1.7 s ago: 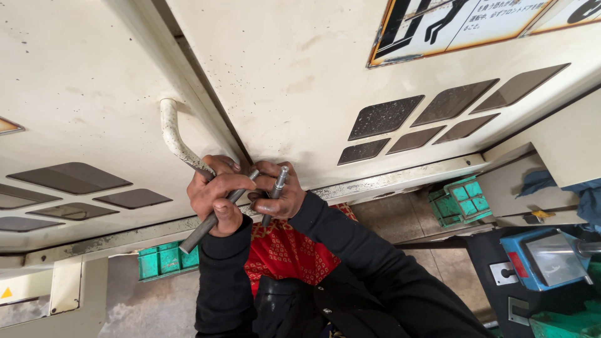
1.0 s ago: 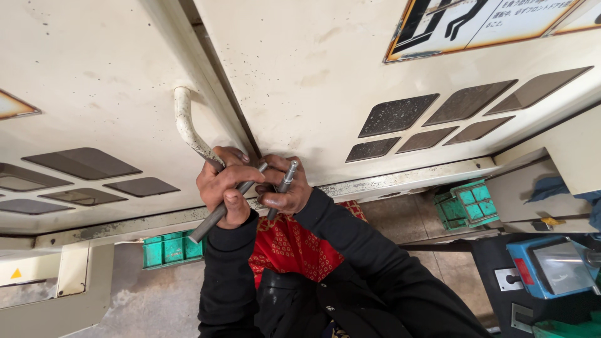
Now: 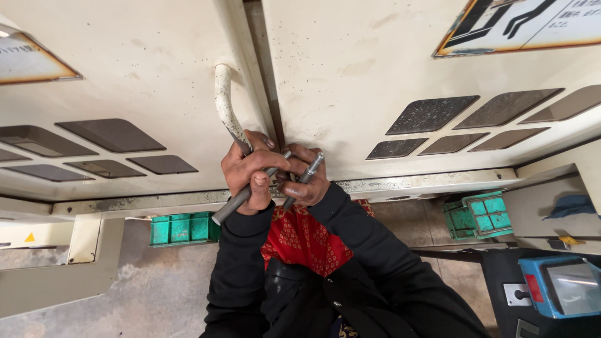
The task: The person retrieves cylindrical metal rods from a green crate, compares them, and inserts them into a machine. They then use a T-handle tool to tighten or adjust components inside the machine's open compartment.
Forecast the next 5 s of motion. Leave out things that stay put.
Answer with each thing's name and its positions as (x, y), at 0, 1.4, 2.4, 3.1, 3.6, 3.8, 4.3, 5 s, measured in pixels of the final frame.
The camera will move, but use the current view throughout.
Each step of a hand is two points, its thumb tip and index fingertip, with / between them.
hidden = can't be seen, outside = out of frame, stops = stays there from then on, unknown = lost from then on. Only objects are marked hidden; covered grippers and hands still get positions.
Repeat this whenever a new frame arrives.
left hand: (259, 176)/(284, 161) (243, 195)/(287, 161) (230, 208)/(286, 161) (237, 203)/(288, 161) (239, 203)/(287, 160) (239, 203)/(288, 161) (235, 200)/(287, 160) (222, 195)/(283, 166)
right hand: (278, 164)/(279, 183) (277, 167)/(281, 185) (275, 167)/(280, 183) (273, 172)/(284, 182) (274, 173)/(283, 183) (275, 172)/(283, 183) (275, 169)/(282, 183) (273, 176)/(284, 183)

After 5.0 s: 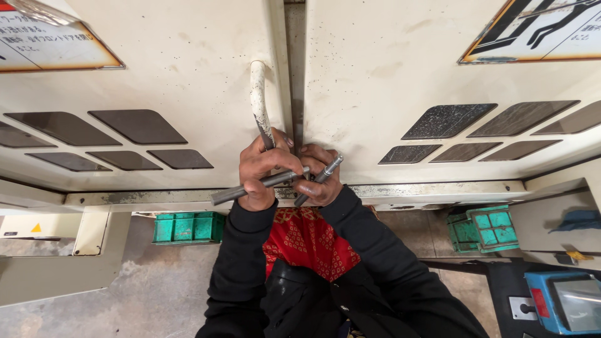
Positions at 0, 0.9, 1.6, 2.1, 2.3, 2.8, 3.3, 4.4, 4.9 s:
cream sliding door with long painted handle: (161, 96) (123, 95) (52, 114) (74, 127) (76, 128) (75, 128) (64, 170) stops
dark steel rod with narrow machined tip: (260, 185) (211, 185) (149, 184) (125, 188) (126, 188) (127, 187) (224, 217) (254, 228) (256, 235)
steel rod with shiny end: (319, 180) (317, 182) (375, 208) (388, 210) (384, 206) (382, 204) (361, 186) (322, 160) (321, 156)
left hand: (240, 190)/(298, 166) (178, 189)/(249, 172) (103, 190)/(168, 165) (77, 199)/(147, 167) (79, 200)/(146, 168) (79, 199)/(148, 166) (201, 210)/(198, 195) (221, 190)/(229, 207) (212, 185)/(222, 209)
right hand: (285, 177)/(296, 184) (294, 164)/(297, 184) (410, 212)/(366, 216) (402, 175)/(411, 214) (396, 171)/(406, 208) (395, 170)/(404, 205) (348, 191)/(338, 177) (302, 163)/(304, 161) (303, 156)/(303, 156)

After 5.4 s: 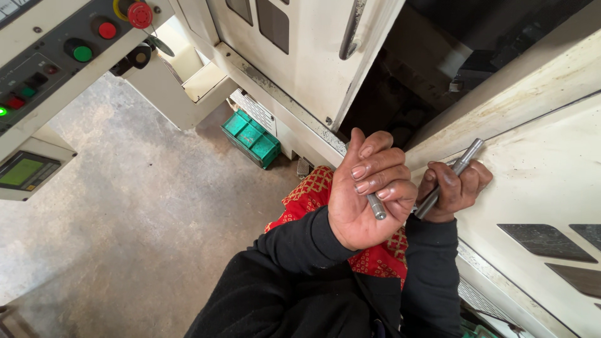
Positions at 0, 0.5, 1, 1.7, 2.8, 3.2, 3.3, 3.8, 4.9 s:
cream sliding door with long painted handle: (296, 38) (296, 38) (296, 38) (293, 9) (294, 15) (290, 12) (291, 13) (268, 6) (228, 5)
cream sliding door with short chrome handle: (543, 186) (543, 186) (543, 186) (543, 186) (597, 189) (600, 188) (600, 190) outside hidden
dark steel rod with narrow machined tip: (370, 197) (369, 192) (316, 92) (314, 70) (313, 75) (311, 76) (311, 76) (295, 46) outside
steel rod with shiny end: (449, 178) (447, 178) (438, 181) (429, 184) (426, 186) (425, 188) (425, 188) (434, 193) hidden
left hand: (357, 127)/(360, 160) (353, 126)/(359, 155) (360, 59)/(342, 16) (335, 38)/(352, 20) (333, 45)/(348, 23) (329, 48)/(345, 25) (329, 48)/(344, 25) (315, 20)/(323, 20) outside
right hand: (432, 167)/(431, 165) (432, 166)/(430, 168) (422, 169)/(423, 169) (409, 169)/(413, 171) (406, 170)/(409, 173) (403, 171)/(408, 175) (403, 171)/(408, 174) (425, 178)/(430, 186) unknown

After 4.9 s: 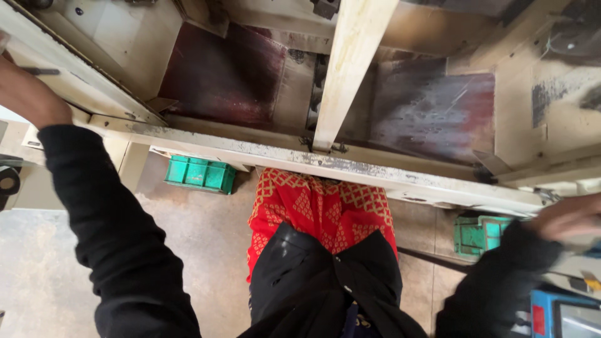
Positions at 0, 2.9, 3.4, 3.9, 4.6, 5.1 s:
cream sliding door with long painted handle: (66, 70) (84, 99) stops
dark steel rod with narrow machined tip: (28, 70) (216, 127) (212, 126) (209, 125) (373, 194) (434, 174)
machined steel rod: hidden (212, 111) (210, 111) (207, 111) (377, 172) (472, 71)
left hand: outside/(7, 41) (218, 115)/(209, 103) (215, 117)/(208, 105) (210, 120)/(206, 107) (388, 182)/(384, 161) (504, 33)/(496, 45)

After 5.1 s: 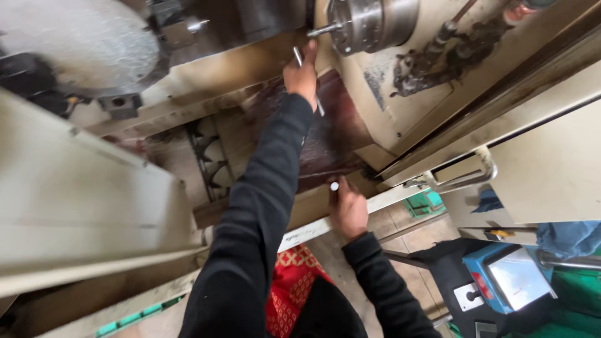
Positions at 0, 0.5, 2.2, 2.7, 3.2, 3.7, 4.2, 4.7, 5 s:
dark steel rod with narrow machined tip: (335, 191) (340, 176) hidden hidden hidden hidden (333, 25) stops
machined steel rod: (309, 82) (245, 136) (273, 230) (274, 232) (276, 226) (275, 225) (274, 227) (276, 225) (276, 219)
shiny machined steel rod: (325, 31) (248, 132) (275, 224) (276, 227) (279, 221) (277, 220) (276, 222) (277, 219) (277, 215)
left hand: (310, 39)/(313, 50) (230, 105)/(242, 108) (276, 231)/(273, 217) (276, 233)/(275, 219) (278, 229)/(275, 215) (275, 231)/(272, 215) (275, 230)/(274, 218) (277, 227)/(274, 214) (277, 222)/(277, 211)

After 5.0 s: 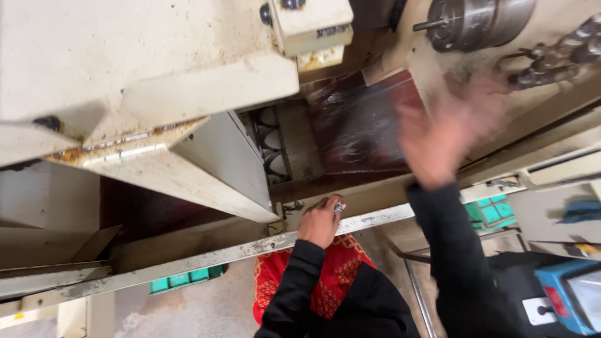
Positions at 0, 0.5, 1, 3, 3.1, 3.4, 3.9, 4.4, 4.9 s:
cream sliding door with long painted handle: (47, 280) (47, 280) (47, 280) (9, 264) (15, 256) (15, 259) (119, 193) (200, 150) (200, 150)
cream sliding door with short chrome handle: (545, 150) (528, 175) (364, 233) (335, 180) (340, 176) (343, 167) (349, 149) (355, 174) (355, 174)
machined steel rod: (337, 208) (343, 203) (266, 264) hidden outside (20, 294) (146, 287) outside outside
shiny machined steel rod: (340, 205) (347, 200) (266, 256) hidden outside (21, 286) (146, 277) hidden hidden
left hand: (338, 211)/(339, 201) (344, 204)/(344, 190) (274, 257)/(268, 247) outside outside (29, 269)/(40, 268) (159, 271)/(162, 268) outside outside
right hand: (425, 117)/(461, 101) (562, 156)/(596, 147) (393, 183)/(427, 174) (292, 205)/(296, 189) (289, 206)/(293, 197) (288, 207)/(291, 196) (300, 195)/(311, 182) (313, 179)/(335, 167) (313, 177)/(333, 172)

